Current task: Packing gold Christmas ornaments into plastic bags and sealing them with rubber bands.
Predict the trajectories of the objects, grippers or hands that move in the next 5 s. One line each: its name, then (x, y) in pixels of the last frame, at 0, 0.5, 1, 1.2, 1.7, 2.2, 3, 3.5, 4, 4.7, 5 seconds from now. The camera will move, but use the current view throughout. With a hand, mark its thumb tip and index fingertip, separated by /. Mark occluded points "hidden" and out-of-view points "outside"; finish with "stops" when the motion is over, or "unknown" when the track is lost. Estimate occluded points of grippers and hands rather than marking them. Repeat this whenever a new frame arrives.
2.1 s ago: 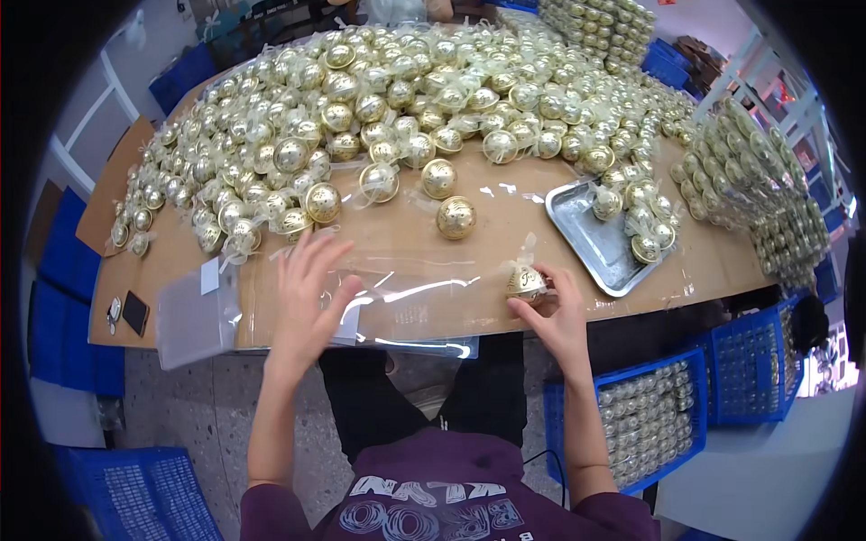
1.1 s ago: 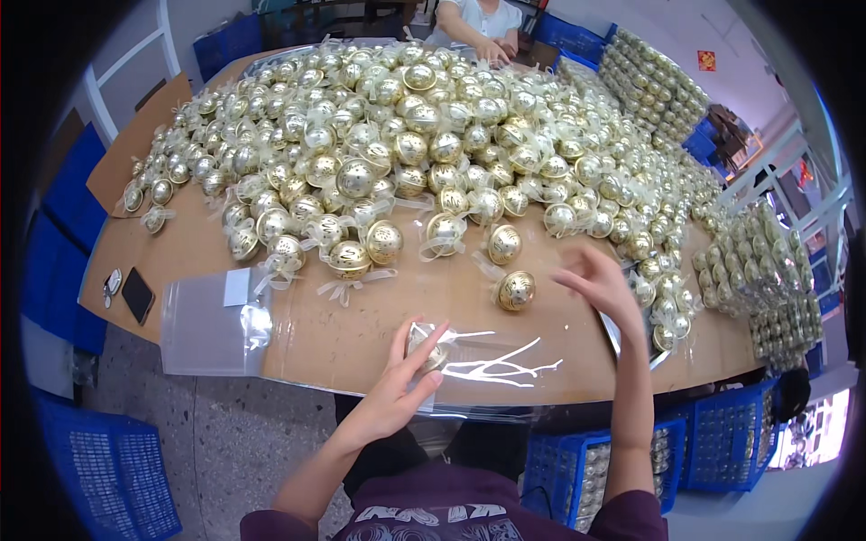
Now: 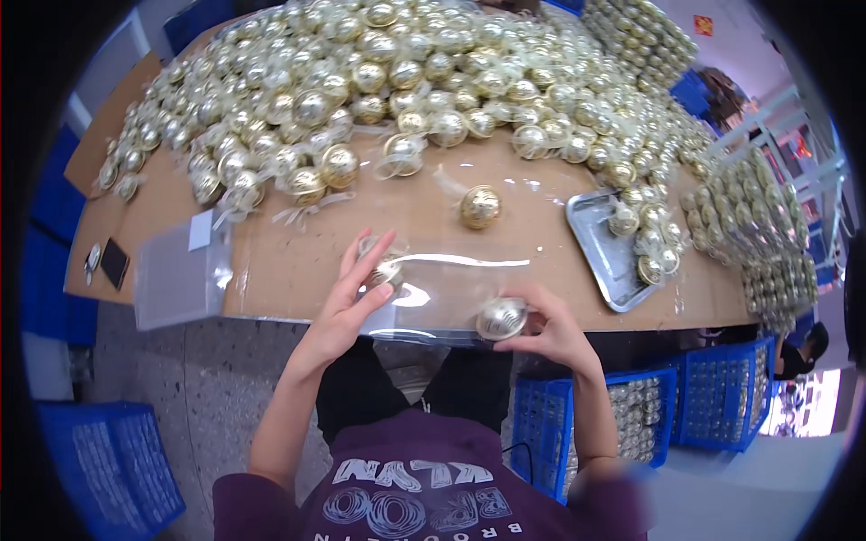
clear plastic bag: (440, 298) (437, 296) (439, 291) (437, 291) (442, 289) (439, 294) (426, 281) (438, 281) (438, 282) (429, 294) (426, 287)
gold ball ornament: (501, 318) (376, 303) (377, 306) (373, 307) (374, 305) (369, 309) hidden hidden hidden hidden hidden
gold ball ornament: (403, 154) (403, 154) (403, 157) (387, 161) stops
gold ball ornament: (448, 128) (448, 128) (448, 128) (448, 128) (489, 139) (550, 283) (411, 266) (414, 261) (414, 262) (408, 268) hidden
gold ball ornament: (479, 124) (479, 124) (479, 124) (479, 124) (479, 124) (479, 124) (479, 124) (479, 124) (493, 131) (448, 323) (415, 311)
left hand: (388, 289)/(391, 235) (400, 309)/(392, 243) (406, 307)/(389, 241) (403, 308)/(387, 245) (402, 309)/(386, 245) (391, 303)/(376, 238) (389, 313)/(425, 280) (406, 289)/(427, 271) (415, 293)/(431, 282) (401, 298)/(421, 286) (416, 304)/(419, 285)
right hand: (505, 330)/(513, 281) (408, 329)/(392, 291) (414, 184)/(399, 136) (414, 181)/(396, 134) (480, 163)/(483, 118) (539, 309)/(558, 268) (510, 256)/(495, 244) (511, 159)/(533, 131) (486, 150)/(494, 125) (491, 340)/(460, 299) (440, 321)/(434, 298)

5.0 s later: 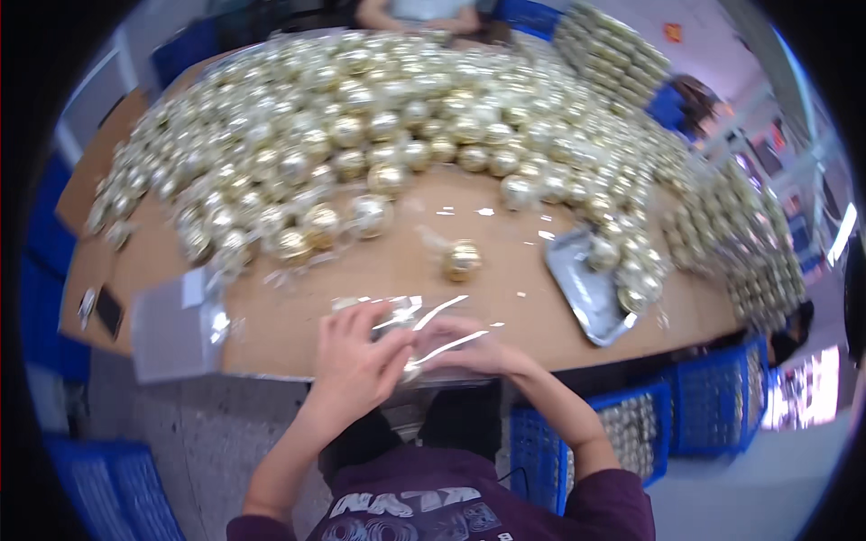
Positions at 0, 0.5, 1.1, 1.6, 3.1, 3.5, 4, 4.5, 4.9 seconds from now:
clear plastic bag: (413, 341) (424, 339) (418, 340) (413, 340) (405, 336) (408, 336) (416, 335) (418, 313) (442, 323)
gold ball ornament: (369, 215) (369, 215) (369, 215) (369, 215) (366, 214) (478, 248) (447, 359) (459, 334) hidden
gold ball ornament: (604, 254) (600, 255) (541, 298) (465, 348) (431, 315) (434, 314) (445, 311) (424, 278) hidden
left hand: (405, 357)/(406, 339) (415, 358)/(423, 328) unknown
right hand: (428, 370)/(421, 347) (592, 272)/(599, 239) (525, 308)/(524, 283) (483, 376)/(471, 330) (401, 234)/(378, 196) (475, 281)/(487, 232) (483, 376)/(467, 339) (490, 347)/(528, 286) (491, 329)/(495, 295)

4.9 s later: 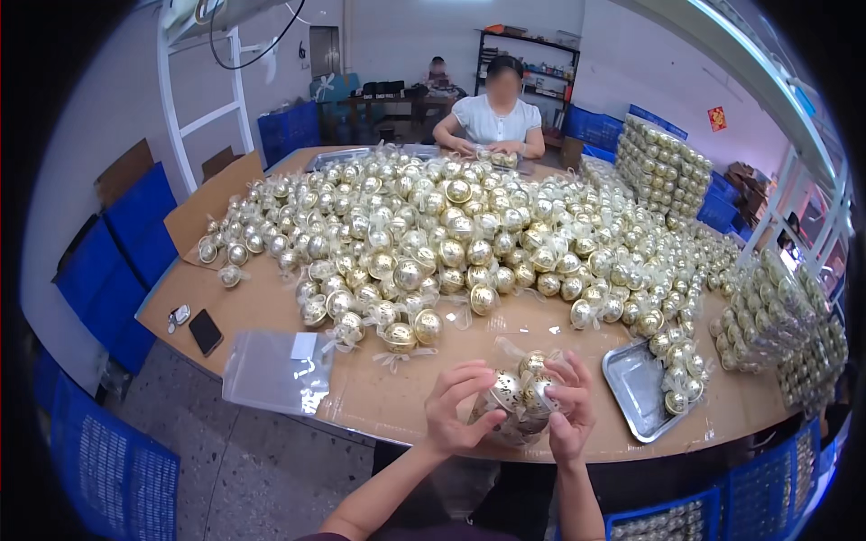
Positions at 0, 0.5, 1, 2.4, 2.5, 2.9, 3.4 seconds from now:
left hand: (504, 413)/(484, 381) (500, 387)/(478, 350) (498, 393)/(470, 361) (504, 400)/(488, 354) (501, 399)/(487, 352) (500, 397)/(476, 339) (500, 402)/(469, 336)
right hand: (550, 413)/(555, 388) (557, 392)/(566, 362) (534, 405)/(535, 385) (534, 403)/(545, 379) (531, 405)/(542, 379) (534, 412)/(534, 393) (539, 415)/(539, 398)

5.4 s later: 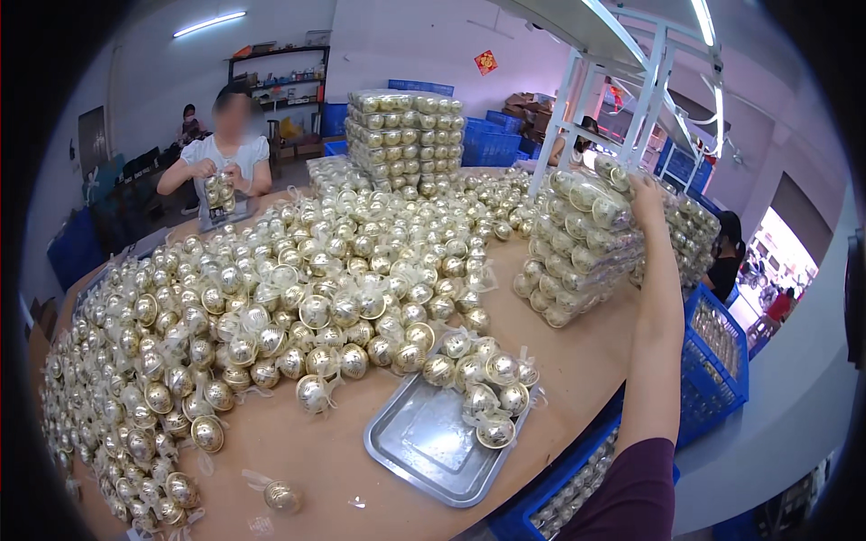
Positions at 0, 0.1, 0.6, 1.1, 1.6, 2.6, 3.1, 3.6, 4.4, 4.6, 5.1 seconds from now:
right hand: (637, 194)/(630, 176) (642, 195)/(637, 178) (409, 416)/(399, 405) outside/(306, 523) (660, 237)/(674, 232) (695, 207)/(699, 209) (376, 524)/(352, 518) outside/(328, 523) outside/(369, 535) (370, 514)/(356, 512) outside

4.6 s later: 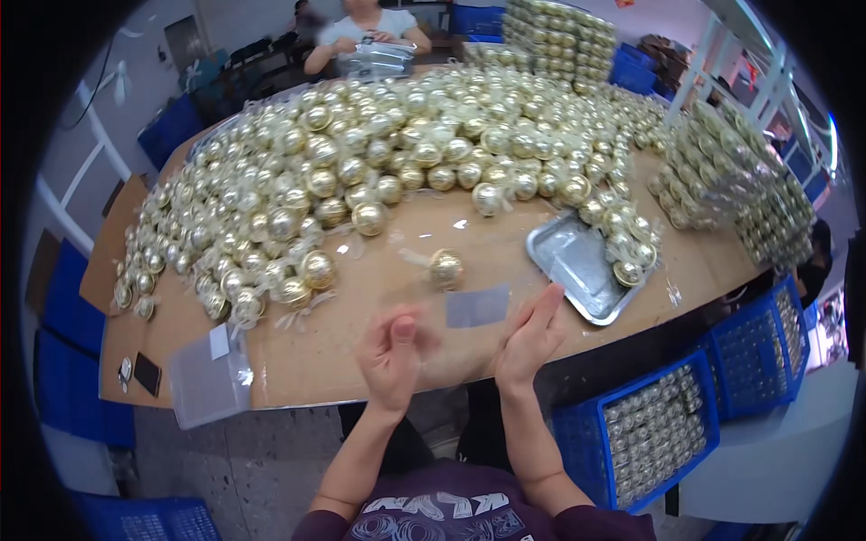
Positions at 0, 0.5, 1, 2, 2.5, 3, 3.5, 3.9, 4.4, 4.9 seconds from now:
clear plastic bag: (457, 331) (392, 331) (394, 333) (393, 328) (404, 328) (347, 329) (394, 365) (409, 350) (438, 348) (446, 349)
gold ball ornament: (445, 268) (445, 268) (445, 268) (445, 268) (445, 268) (445, 268) (507, 292) (453, 366) (380, 340) (391, 340)
left hand: (404, 325)/(404, 313) (367, 326)/(360, 309) (374, 312)/(331, 302) (371, 310)/(327, 314) (371, 337)/(352, 312) (318, 316)/(302, 287) (329, 357)/(317, 330) (344, 352)/(342, 325) (417, 395)/(401, 351) (427, 399)/(408, 349)
right hand: (534, 291)/(515, 293) (452, 300)/(444, 285) (424, 320)/(418, 293) (413, 318)/(411, 302) (412, 316)/(422, 295) (468, 280)/(468, 247) (498, 314)/(511, 268) (462, 378)/(458, 331) (497, 322)/(477, 310) (484, 222)/(499, 193)

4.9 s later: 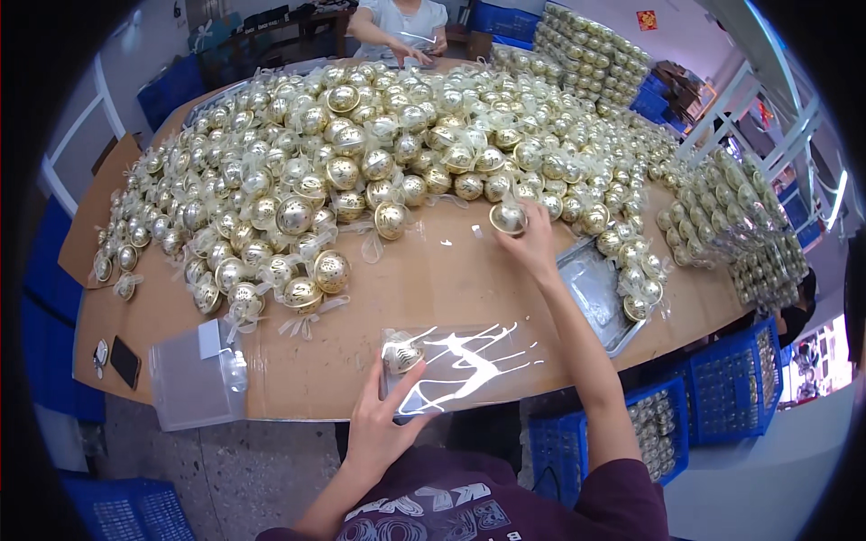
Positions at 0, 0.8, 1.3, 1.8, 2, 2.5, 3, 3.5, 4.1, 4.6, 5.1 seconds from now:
clear plastic bag: (457, 368) (441, 365) (436, 362) (427, 362) (427, 362) (435, 362) (428, 357) (429, 355) (431, 355) (433, 353) (422, 354)
gold ball ornament: (402, 356) (374, 356) (371, 348) (365, 348) (370, 346) (374, 346) (366, 341) (355, 344) stops
gold ball ornament: (509, 216) (389, 387) (377, 385) (370, 386) (386, 390) hidden hidden hidden hidden hidden hidden
gold ball ornament: (413, 189) (413, 189) (405, 186) (481, 245) (525, 294) (509, 331) (425, 341) (397, 341) stops
gold ball ornament: (330, 272) (330, 272) (330, 272) (330, 272) (330, 272) (330, 272) (330, 272) (330, 272) (377, 269) (524, 331) (421, 377)
left hand: (433, 416)/(420, 367) (426, 417)/(411, 367) (418, 413)/(403, 367) (413, 410)/(399, 363) (415, 411)/(394, 361) (400, 360)/(392, 352) (399, 373)/(424, 347) (406, 382)/(427, 353) (411, 382)/(431, 349) (387, 372)/(417, 347) (401, 374)/(419, 354)
right hand: (498, 235)/(516, 206) (418, 386)/(406, 368) (424, 198)/(403, 178) (471, 275)/(484, 231) (513, 312)/(529, 271) (506, 351)/(519, 309) (436, 367)/(436, 323) (486, 344)/(466, 317) (390, 301)/(379, 250) (519, 358)/(515, 312) (446, 390)/(427, 352)

